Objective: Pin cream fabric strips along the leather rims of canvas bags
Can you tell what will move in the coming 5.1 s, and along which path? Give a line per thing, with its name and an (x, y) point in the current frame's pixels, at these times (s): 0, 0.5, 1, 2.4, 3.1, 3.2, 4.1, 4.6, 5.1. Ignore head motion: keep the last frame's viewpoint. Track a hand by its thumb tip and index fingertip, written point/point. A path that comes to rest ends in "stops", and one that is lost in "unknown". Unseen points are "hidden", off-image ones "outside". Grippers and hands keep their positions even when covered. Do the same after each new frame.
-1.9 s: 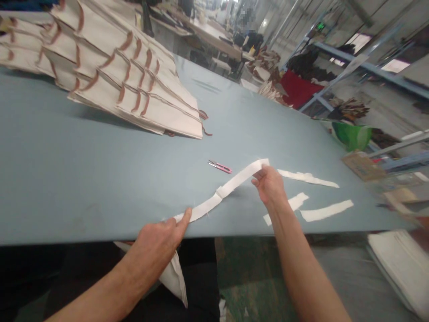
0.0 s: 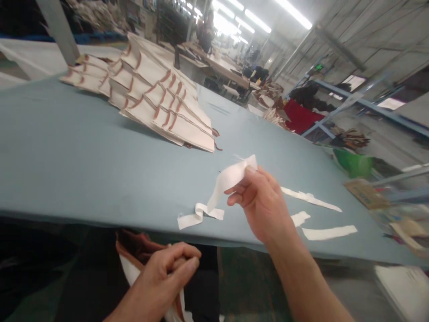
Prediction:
long cream fabric strip: (229, 176) (185, 246) (138, 284) (150, 286) (166, 283) (168, 284) (160, 283) stops
cream canvas bag with brown leather rim: (139, 264) (139, 264) (139, 264) (128, 318) (130, 291) (131, 290) (132, 285) (133, 281) (134, 276)
left hand: (198, 256)/(198, 267) (156, 242)/(179, 229) (162, 279)/(177, 275) outside (133, 270)/(113, 315) (135, 269)/(114, 315) (136, 267)/(116, 312) (135, 276)/(134, 297) (136, 283)/(140, 293)
right hand: (242, 166)/(233, 174) (220, 238)/(212, 237) (195, 277)/(195, 270) (149, 277)/(153, 292) (148, 283)/(158, 296) (150, 278)/(160, 293) (144, 274)/(153, 289) stops

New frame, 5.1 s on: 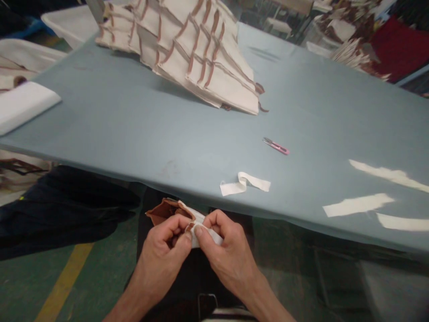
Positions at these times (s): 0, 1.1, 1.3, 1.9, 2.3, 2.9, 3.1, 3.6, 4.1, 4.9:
long cream fabric strip: (211, 236) (202, 262) (198, 257) (182, 277) (185, 288) (181, 285) (178, 288) (175, 300) (186, 304) (179, 319)
cream canvas bag with brown leather rim: (188, 227) (178, 236) (173, 233) (159, 251) (158, 251) (156, 241) (153, 242) (155, 252) (162, 255) (160, 254)
left hand: (191, 233)/(195, 241) (179, 243)/(190, 253) (176, 236)/(185, 247) (157, 244)/(164, 260) (157, 252)/(170, 269) (154, 242)/(167, 245) (151, 247)/(169, 254) (155, 245)/(173, 250) (160, 255)/(160, 259) (178, 263)/(147, 293)
right hand: (196, 229)/(204, 239) (187, 237)/(194, 241) (182, 229)/(191, 236) (187, 224)/(197, 222) (177, 252)/(165, 241) (180, 243)/(181, 248) (180, 246)/(182, 252) (173, 248)/(181, 249) (196, 254)/(191, 260) (181, 267)/(183, 283)

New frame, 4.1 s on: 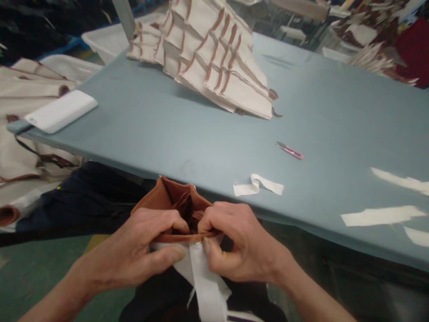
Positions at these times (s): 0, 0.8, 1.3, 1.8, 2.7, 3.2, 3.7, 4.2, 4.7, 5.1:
long cream fabric strip: (206, 286) (202, 297) (207, 296) (161, 286) (149, 294) (152, 310) (151, 308) (148, 310) (145, 308) (147, 311)
cream canvas bag with brown leather rim: (184, 241) (184, 240) (182, 254) (170, 240) (186, 251) (184, 259) (181, 254) (181, 257) (175, 258) (175, 260)
left hand: (182, 241)/(181, 246) (198, 250)/(171, 273) (167, 266)/(144, 300) (136, 222)/(143, 226) (180, 211)/(189, 225) (183, 218)/(189, 233) (188, 217)/(183, 232) (184, 220)/(182, 236) (183, 229)/(178, 241) (181, 225)/(182, 239)
right hand: (215, 243)/(212, 247) (203, 251)/(206, 265) (208, 221)/(205, 233) (211, 235)/(207, 249) (218, 213)/(212, 220) (188, 228)/(206, 217) (192, 221)/(204, 222) (198, 221)/(204, 220) (196, 230)/(199, 231) (196, 228)/(199, 229)

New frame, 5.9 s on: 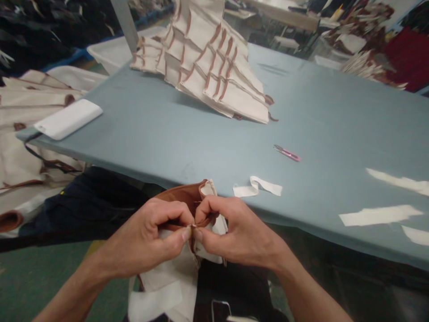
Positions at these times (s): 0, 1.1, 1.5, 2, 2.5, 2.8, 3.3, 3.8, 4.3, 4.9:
long cream fabric strip: (154, 301) (154, 302) (154, 303) (153, 307) (157, 288) (156, 295) (155, 296) (156, 299) (155, 308) (162, 298)
left hand: (183, 230)/(182, 243) (185, 228)/(187, 245) (183, 238)/(180, 253) (181, 235)/(183, 252) (180, 225)/(172, 237) (181, 224)/(174, 241) (181, 227)/(184, 238) (177, 232)/(190, 234) (183, 229)/(183, 245) (186, 240)/(176, 251)
right hand: (198, 232)/(203, 234) (204, 226)/(200, 234) (208, 233)/(206, 244) (210, 229)/(206, 239) (206, 226)/(206, 232) (199, 227)/(199, 230) (199, 230)/(201, 233) (195, 236)/(197, 236) (207, 236)/(204, 240) (206, 235)/(211, 240)

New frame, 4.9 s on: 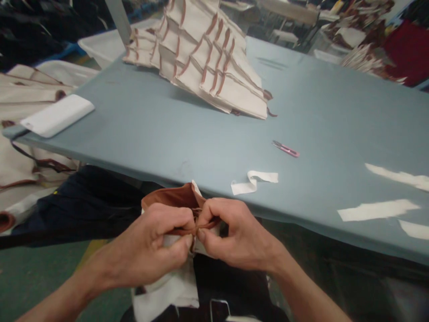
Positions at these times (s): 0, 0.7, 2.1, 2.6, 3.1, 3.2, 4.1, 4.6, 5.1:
long cream fabric strip: (156, 301) (155, 315) hidden hidden hidden hidden hidden hidden hidden
cream canvas bag with brown leather rim: (177, 249) (198, 252) (204, 253) (200, 255) (198, 255) (197, 254) (201, 255) (204, 253) (199, 254)
left hand: (181, 240)/(171, 251) (174, 235)/(161, 268) (198, 215)/(194, 234) (188, 222)/(188, 237) (187, 221)/(185, 239) (184, 221)/(187, 232) (190, 217)/(186, 234) (187, 216)/(186, 233) (181, 219)/(191, 225)
right hand: (202, 234)/(208, 239) (207, 229)/(212, 213) (204, 222)/(208, 223) (209, 219)/(204, 222) (206, 224)/(207, 233) (205, 221)/(204, 230) (208, 219)/(209, 228) (211, 220)/(211, 227) (201, 226)/(204, 229)

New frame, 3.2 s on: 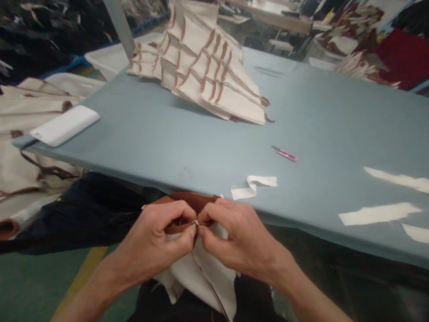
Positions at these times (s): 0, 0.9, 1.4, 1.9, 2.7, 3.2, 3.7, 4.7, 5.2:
cream canvas bag with brown leather rim: (198, 259) (201, 260) (204, 258) (199, 260) (200, 257) (201, 258) (201, 264) (202, 245) (197, 248)
left hand: (185, 227)/(188, 238) (191, 223)/(187, 240) (188, 222)/(187, 238) (182, 225)/(191, 230) (199, 227)/(187, 248) (197, 232)/(183, 256) (199, 237)/(180, 259) (187, 225)/(193, 223) (190, 233)/(185, 251)
right hand: (205, 226)/(205, 235) (208, 224)/(210, 233) (211, 225)/(211, 232) (202, 231)/(204, 234) (207, 230)/(205, 241) (201, 239)/(214, 248) (189, 247)/(215, 246) (212, 224)/(219, 233) (189, 250)/(210, 234)

